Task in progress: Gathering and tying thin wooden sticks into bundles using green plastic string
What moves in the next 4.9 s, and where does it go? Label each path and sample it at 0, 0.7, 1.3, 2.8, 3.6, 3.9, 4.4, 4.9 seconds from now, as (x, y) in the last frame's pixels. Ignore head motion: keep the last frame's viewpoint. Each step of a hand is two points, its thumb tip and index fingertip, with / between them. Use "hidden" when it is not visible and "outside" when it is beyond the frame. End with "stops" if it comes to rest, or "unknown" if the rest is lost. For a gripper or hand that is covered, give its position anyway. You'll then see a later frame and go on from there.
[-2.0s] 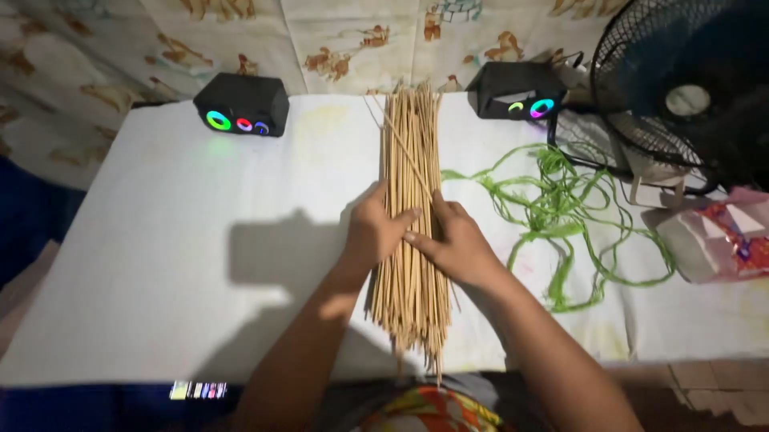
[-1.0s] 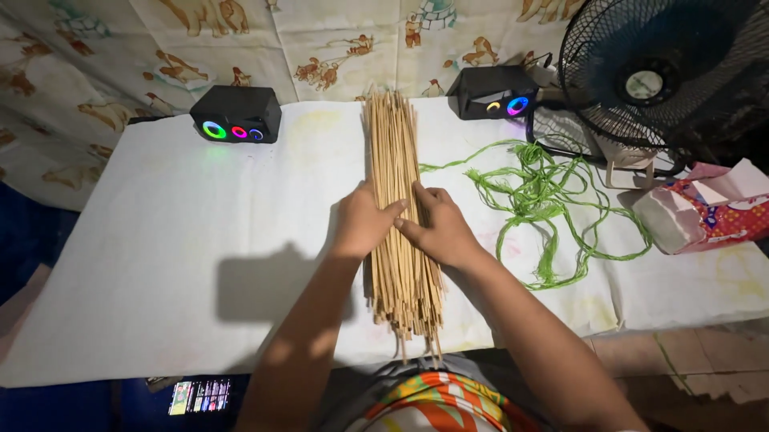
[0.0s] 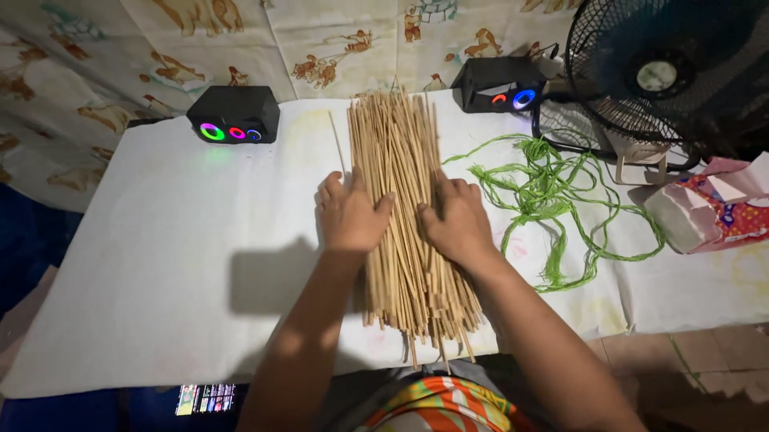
large pile of thin wooden sticks: (405, 218) (392, 222) (387, 226) (388, 222) (386, 198) (379, 205) (382, 219) (402, 238)
left hand: (393, 196)/(353, 171) (374, 193)/(364, 172) (402, 207)/(365, 182) (368, 198)/(367, 181) (340, 189)/(311, 168) (340, 192)/(316, 180) (369, 195)/(352, 192) (364, 190)/(331, 184)
right hand: (422, 209)/(438, 172) (424, 210)/(435, 180) (397, 228)/(421, 186) (430, 199)/(433, 183) (411, 206)/(432, 184) (409, 206)/(428, 185) stops

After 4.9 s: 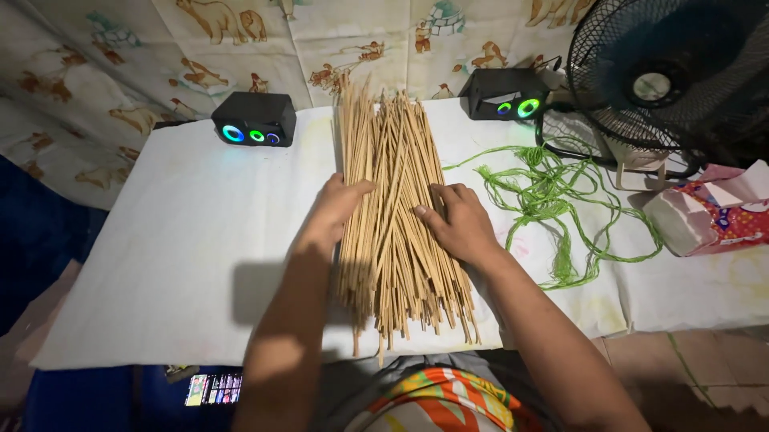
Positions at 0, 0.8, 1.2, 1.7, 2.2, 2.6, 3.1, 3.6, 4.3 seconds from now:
large pile of thin wooden sticks: (412, 218) (416, 256) (401, 250) stops
small bundle of thin wooden sticks: (356, 198) (372, 205) (371, 198) (281, 79) (307, 96) (313, 88) (336, 118) (396, 99) (338, 112)
left hand: (375, 186)/(344, 182) (383, 184)/(382, 190) (382, 178)/(382, 181) (329, 74)/(318, 69) (345, 158)/(343, 155) (351, 158)/(351, 155) (401, 199)/(407, 188) (403, 203)/(413, 179) (390, 158)/(406, 169)
right hand: (418, 206)/(434, 189) (409, 196)/(411, 175) (399, 220)/(398, 205) (400, 220)/(398, 201) (400, 219)/(399, 205) (399, 221)/(398, 205) (416, 176)/(428, 106) (397, 142)/(399, 81) (375, 228)/(380, 220)

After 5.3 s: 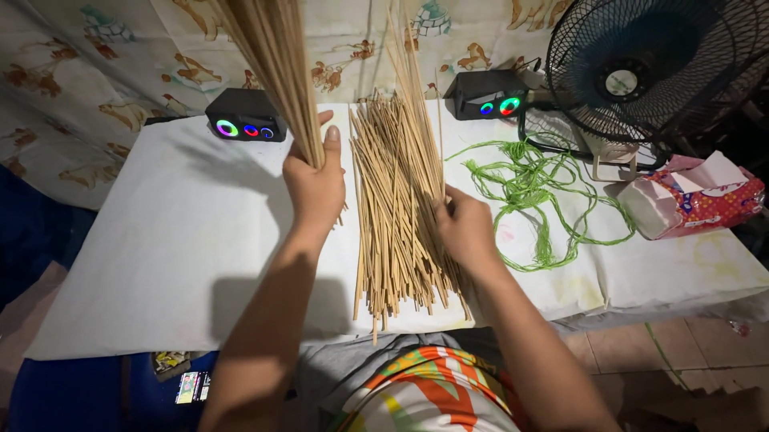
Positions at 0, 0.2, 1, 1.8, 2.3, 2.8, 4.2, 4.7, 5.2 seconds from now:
small bundle of thin wooden sticks: (288, 78) (307, 78) (303, 90) (294, 83) (333, 72) (336, 92) (499, 61) (547, 62) (555, 62)
left hand: (331, 131)/(333, 117) (341, 155)/(346, 160) (352, 145)/(365, 146) (346, 136)/(346, 115) (345, 155)/(352, 149) (415, 158)/(430, 151) (474, 192)/(471, 190) (529, 185)/(512, 185) (518, 190)/(516, 177)
right hand: (436, 206)/(440, 194) (421, 225)/(427, 215) (452, 202)/(456, 203) (413, 208)/(419, 200) (440, 206)/(440, 203) (422, 205)/(422, 193) (432, 120)/(433, 98) (473, 146)/(479, 124) (478, 125)/(482, 106)

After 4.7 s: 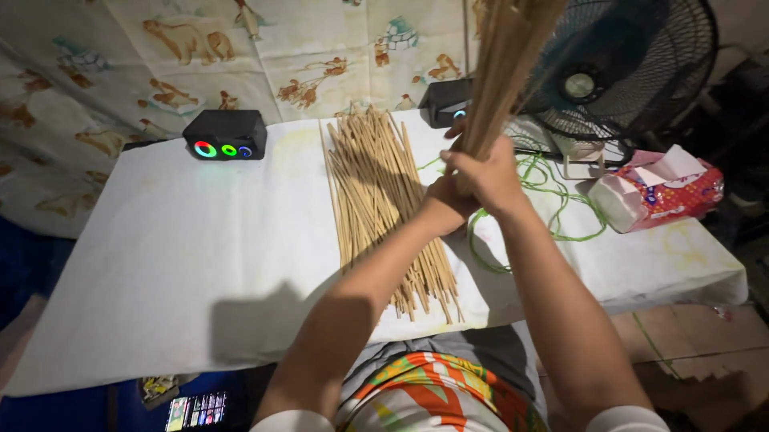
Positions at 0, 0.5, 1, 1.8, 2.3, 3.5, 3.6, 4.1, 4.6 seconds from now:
small bundle of thin wooden sticks: (501, 72) (505, 72) (290, 103) (277, 110) (272, 113) (353, 164) (343, 161) (173, 113) (270, 103)
length of green plastic string: (481, 246) (481, 246) (481, 246) (481, 246) (504, 194) (429, 205) (400, 251) (428, 197) (404, 259)
left hand: (497, 188)/(483, 189) (485, 194)/(482, 181) (330, 163)/(332, 157) (314, 182)/(314, 182) (334, 178)/(334, 194) (403, 229)/(416, 234) (392, 217)/(418, 222) (260, 157)/(273, 172) (322, 147)/(330, 166)
right hand: (438, 154)/(442, 133) (437, 135)/(440, 117) (421, 198)/(422, 171) (499, 239)/(497, 224) (538, 148)/(542, 155) (442, 206)/(436, 200) (424, 253)/(415, 251) (631, 204)/(622, 199) (641, 276)/(634, 252)

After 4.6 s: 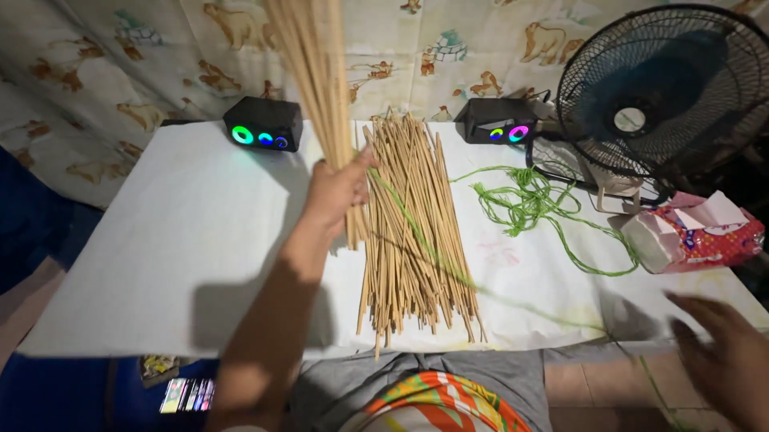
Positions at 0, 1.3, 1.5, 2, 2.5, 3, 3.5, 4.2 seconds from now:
small bundle of thin wooden sticks: (324, 96) (315, 103) (308, 108) (311, 115) (365, 106) (306, 147) (311, 177) (315, 216)
length of green plastic string: (451, 270) (432, 262) (444, 263) (451, 272) (458, 267) (461, 287) (465, 203) (435, 186)
left hand: (369, 146)/(372, 166) (380, 146)/(393, 164) (372, 147)/(394, 173) (389, 160)/(397, 186) (373, 157)/(338, 123) (399, 193)/(395, 200) (388, 198)/(390, 188) (415, 218)/(413, 215)
right hand: (672, 318)/(666, 292) (392, 212)/(398, 209) (386, 223)/(396, 206) (389, 216)/(408, 217) (416, 196)/(432, 195) (406, 211)/(423, 201) (508, 124)/(448, 113) (474, 164)/(429, 150)

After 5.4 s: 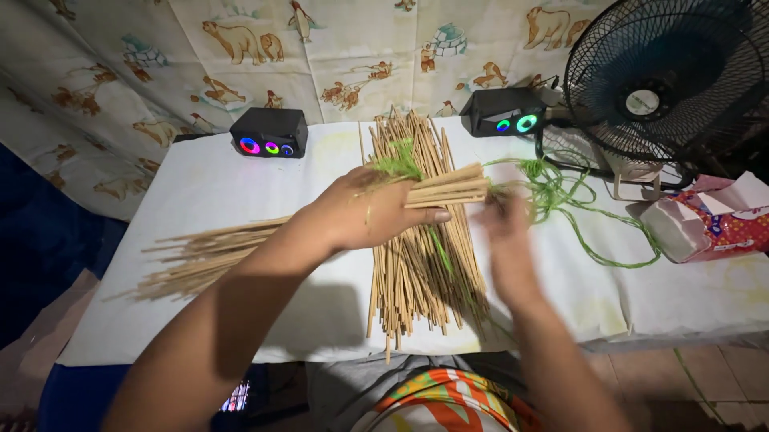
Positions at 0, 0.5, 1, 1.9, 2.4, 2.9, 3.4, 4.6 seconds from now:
small bundle of thin wooden sticks: (288, 238) (273, 238) (311, 233) (295, 240) (297, 226) (293, 114) (320, 111) (291, 208)
length of green plastic string: (430, 228) (425, 230) (453, 233) (406, 204) (407, 217) (430, 209) (451, 242) (432, 249)
left hand: (450, 213)/(421, 195) (422, 219)/(397, 212) (411, 233)/(415, 230) (391, 222)/(396, 227) (402, 232)/(390, 237) (414, 170)/(405, 169) (448, 220)/(427, 205) (406, 234)/(399, 241)
right hand: (493, 214)/(500, 186) (454, 270)/(447, 264) (449, 189)/(451, 195) (420, 262)/(415, 267) (428, 231)/(417, 214) (421, 278)/(417, 276) (480, 201)/(478, 197) (466, 223)/(468, 233)

